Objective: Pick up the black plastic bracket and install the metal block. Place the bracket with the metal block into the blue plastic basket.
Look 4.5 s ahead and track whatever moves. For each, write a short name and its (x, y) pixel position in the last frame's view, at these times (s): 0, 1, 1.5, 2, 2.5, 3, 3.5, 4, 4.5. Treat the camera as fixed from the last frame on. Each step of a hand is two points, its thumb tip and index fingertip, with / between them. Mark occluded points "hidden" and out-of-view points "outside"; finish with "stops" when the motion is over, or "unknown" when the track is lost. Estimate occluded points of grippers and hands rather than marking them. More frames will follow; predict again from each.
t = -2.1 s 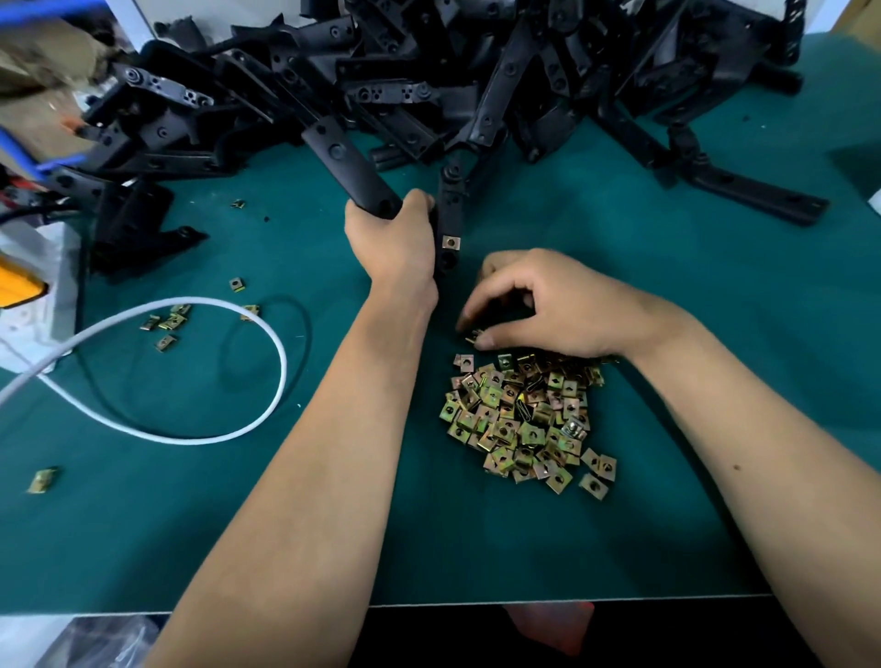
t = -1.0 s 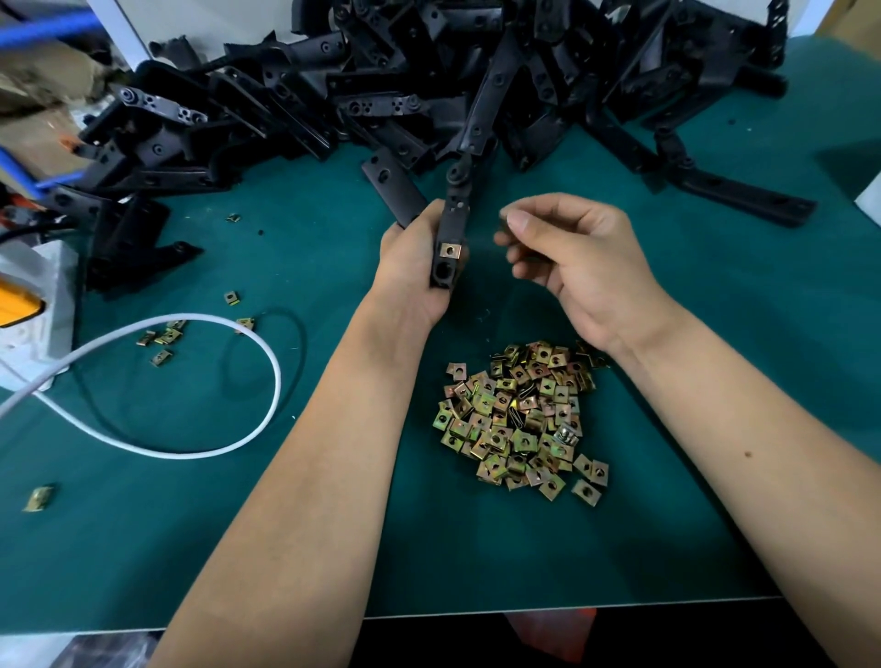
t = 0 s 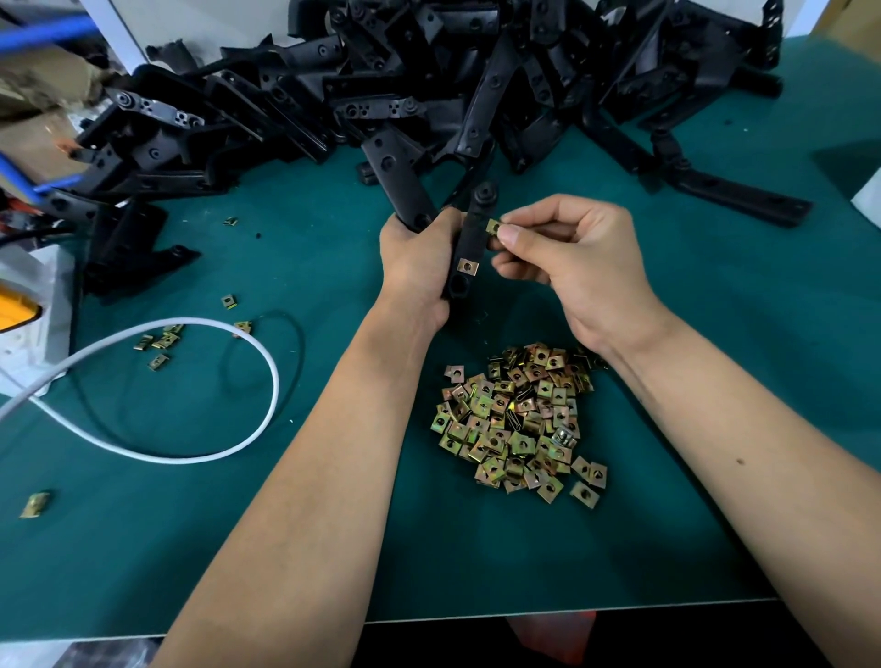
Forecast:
black plastic bracket: (440, 227) (450, 237) (455, 260) (446, 257) (447, 248) (552, 184) outside outside outside
brass-coloured metal clip: (494, 227) (492, 243) (485, 292) (483, 283) (546, 245) (615, 204) hidden hidden hidden
left hand: (461, 223)/(443, 225) (469, 229)/(451, 220) (474, 272)/(458, 258) (467, 264)/(464, 249) (448, 264)/(458, 243) (567, 130)/(557, 137) outside outside outside
right hand: (501, 237)/(504, 229) (490, 255)/(503, 201) (481, 309)/(472, 275) (466, 321)/(456, 272) (456, 312)/(447, 279) (644, 228)/(665, 131) outside outside outside

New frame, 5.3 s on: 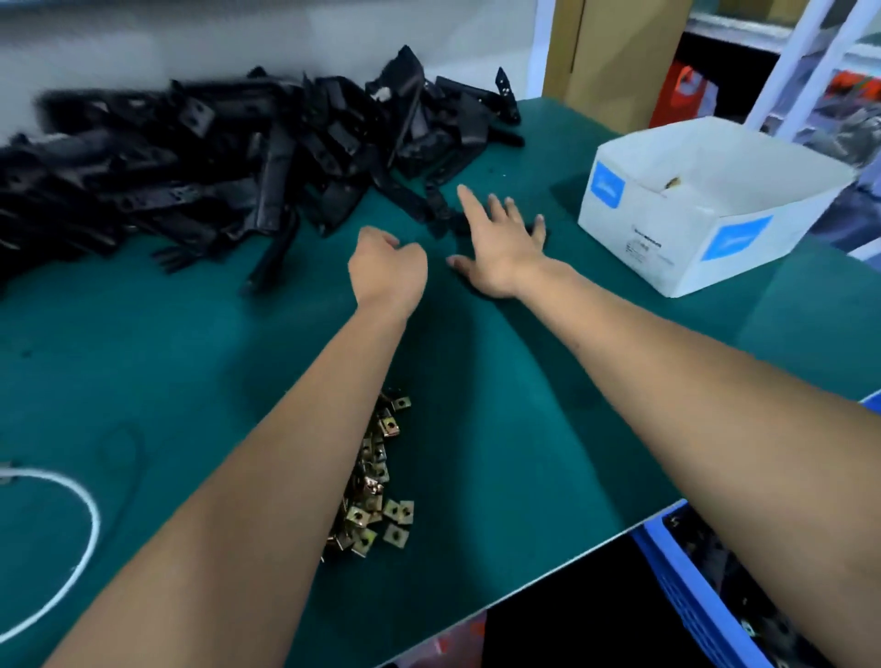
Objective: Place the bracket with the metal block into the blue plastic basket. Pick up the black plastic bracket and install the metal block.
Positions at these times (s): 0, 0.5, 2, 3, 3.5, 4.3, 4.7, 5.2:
black plastic bracket: (461, 225) (385, 252) (211, 281) (218, 277) (226, 279) (245, 270) (220, 266) (164, 290)
brass-coloured metal clip: hidden hidden (308, 314) (286, 296) (284, 293) (294, 294) (263, 292) (224, 290)
left hand: (405, 250)/(400, 244) (363, 238)/(381, 243) (252, 285)/(246, 285) (255, 282)/(263, 278) (262, 286)/(270, 280) (283, 289)/(291, 279) (269, 290)/(258, 274) (209, 283)/(188, 277)
right hand: (448, 260)/(468, 188) (394, 260)/(383, 262) (313, 314)/(312, 311) (288, 303)/(286, 286) (291, 291)/(294, 287) (294, 295)/(306, 267) (289, 288)/(293, 259) (295, 343)/(296, 336)

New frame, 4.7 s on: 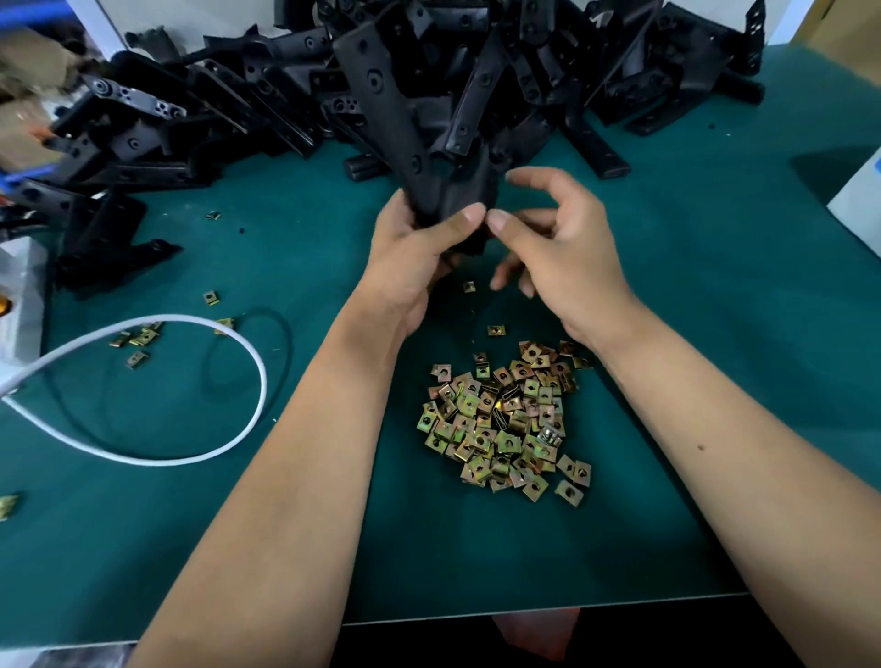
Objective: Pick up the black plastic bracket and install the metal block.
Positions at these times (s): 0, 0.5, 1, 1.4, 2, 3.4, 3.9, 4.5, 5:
black plastic bracket: (434, 179) (381, 192) (419, 194) (427, 200) (435, 205) (452, 214) (443, 205) (411, 210) (421, 183)
brass-coloured metal clip: (469, 214) (431, 204) (455, 225) (461, 241) (468, 249) (477, 264) (487, 240) (456, 252) hidden
brass-coloured metal clip: (469, 287) (483, 275) (496, 254) (509, 216) (502, 209) (501, 224) (498, 194) (460, 205) (486, 195)
left hand: (476, 213)/(464, 194) (422, 194)/(401, 184) (450, 198)/(442, 192) (459, 203)/(446, 195) (473, 213)/(457, 197) (487, 235)/(472, 208) (487, 210)/(468, 199) (420, 193)/(424, 205) (423, 178)/(393, 177)
right hand: (499, 215)/(507, 185) (480, 274)/(484, 267) (485, 267)/(490, 245) (516, 229)/(513, 211) (505, 222)/(510, 211) (503, 232)/(534, 200) (516, 202)/(511, 216) (462, 251)/(460, 258) (482, 214)/(472, 225)

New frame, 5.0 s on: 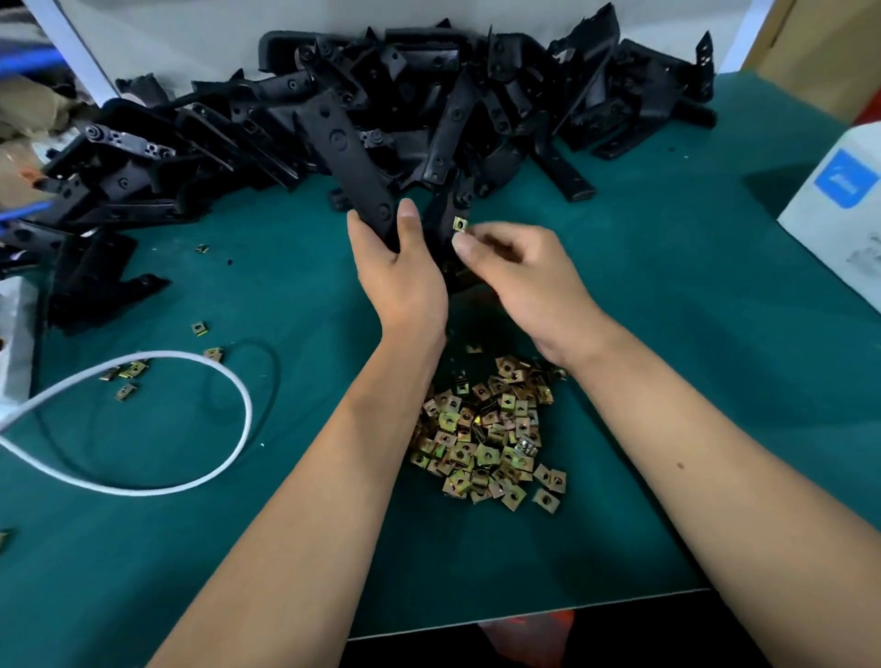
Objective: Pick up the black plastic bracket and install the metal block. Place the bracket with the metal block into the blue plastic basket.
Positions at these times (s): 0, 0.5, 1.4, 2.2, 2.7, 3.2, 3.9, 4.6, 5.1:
black plastic bracket: (399, 213) outside outside hidden hidden hidden hidden hidden hidden
black plastic bracket: (551, 161) (551, 161) (551, 161) (551, 161) (551, 161) (522, 198) (342, 195) (412, 259) (445, 278)
brass-coloured metal clip: (474, 348) (474, 348) (474, 348) (474, 348) (474, 348) (474, 348) (472, 345) (508, 239) (480, 247)
left hand: (401, 208)/(374, 208) outside outside (659, 223)/(655, 228) (466, 228)/(441, 232) (454, 214)/(446, 230) (352, 198)/(334, 190) (391, 259)/(418, 216) (434, 261)/(453, 240)
right hand: (457, 240)/(449, 250) outside outside (665, 273)/(675, 250) (531, 206)/(543, 186) (528, 233)/(547, 218) (470, 352)/(468, 340) (513, 235)/(501, 232) (484, 244)/(484, 244)

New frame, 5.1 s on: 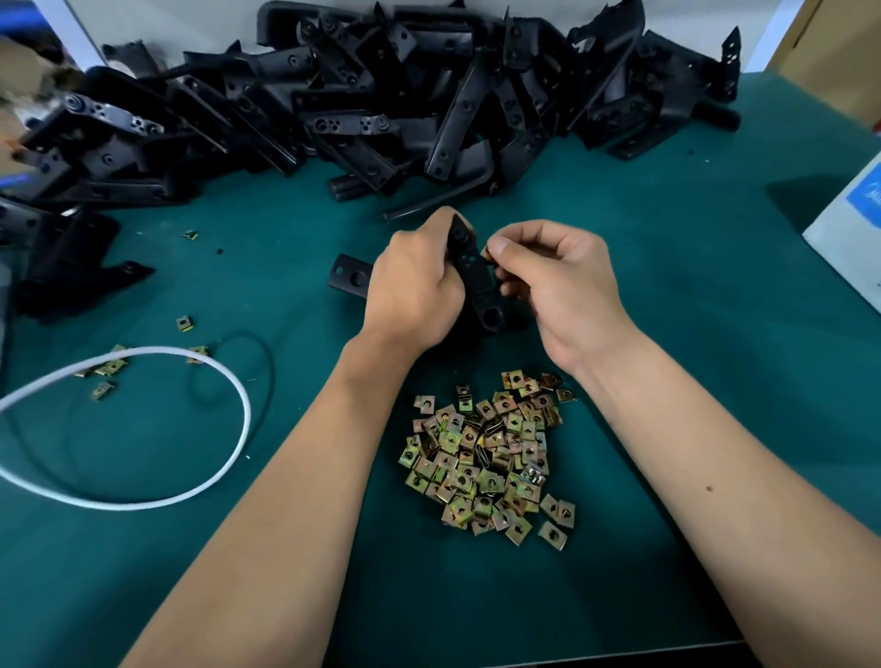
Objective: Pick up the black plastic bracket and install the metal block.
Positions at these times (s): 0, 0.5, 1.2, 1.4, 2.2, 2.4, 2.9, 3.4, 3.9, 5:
black plastic bracket: (447, 282) (454, 282) (457, 281) (461, 280) (457, 285) (443, 282) (402, 281) (406, 283) (417, 286) (428, 285)
brass-coloured metal clip: (487, 252) (491, 251) (495, 252) (498, 251) (484, 253) (465, 249) (409, 239) (413, 240) (428, 243) (442, 245)
brass-coloured metal clip: (464, 391) (464, 391) (464, 391) (464, 391) (464, 391) (464, 391) (461, 380) (482, 262) stops
left hand: (437, 265)/(458, 242) (446, 255)/(451, 242) (441, 262)/(451, 242) (450, 261)/(454, 242) (459, 251)/(453, 237) (437, 250)/(436, 235) (374, 264)/(375, 247) (377, 267)/(378, 250) (389, 267)/(392, 248) (401, 260)/(407, 242)
right hand: (492, 249)/(491, 249) (495, 249)/(504, 257) (497, 252)/(489, 259) (499, 250)/(494, 255) (493, 246)/(486, 276) (480, 240)/(508, 292) (452, 394)/(463, 368) (488, 268)/(487, 259) stops

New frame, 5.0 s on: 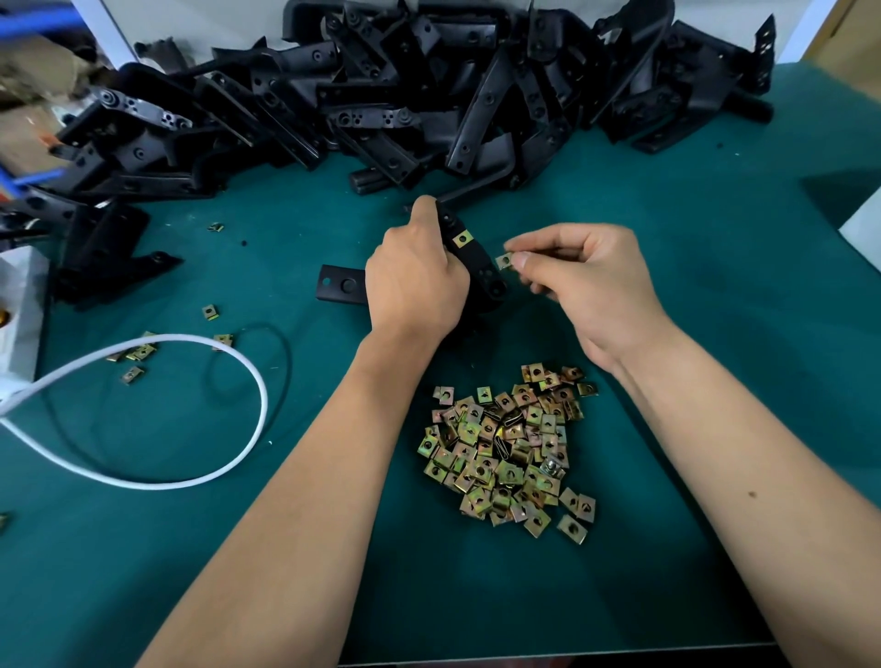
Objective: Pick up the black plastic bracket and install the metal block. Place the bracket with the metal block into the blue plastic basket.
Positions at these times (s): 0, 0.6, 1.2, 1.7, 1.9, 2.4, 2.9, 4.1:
black plastic bracket: (447, 278) (453, 277) (451, 279) (455, 277) (456, 277) (447, 279) (447, 280) outside
brass-coloured metal clip: (504, 260) (506, 263) (507, 269) (505, 271) (505, 273) (487, 262) (486, 269) hidden
left hand: (422, 252)/(428, 233) (431, 248)/(438, 231) (428, 255)/(435, 234) (430, 253)/(439, 231) (431, 253)/(440, 230) (421, 254)/(419, 237) (419, 257)/(419, 240) outside
right hand: (514, 263)/(508, 247) (513, 268)/(507, 253) (516, 273)/(508, 259) (508, 268)/(510, 255) (506, 269)/(507, 242) (477, 268)/(487, 255) (473, 282)/(495, 278) outside

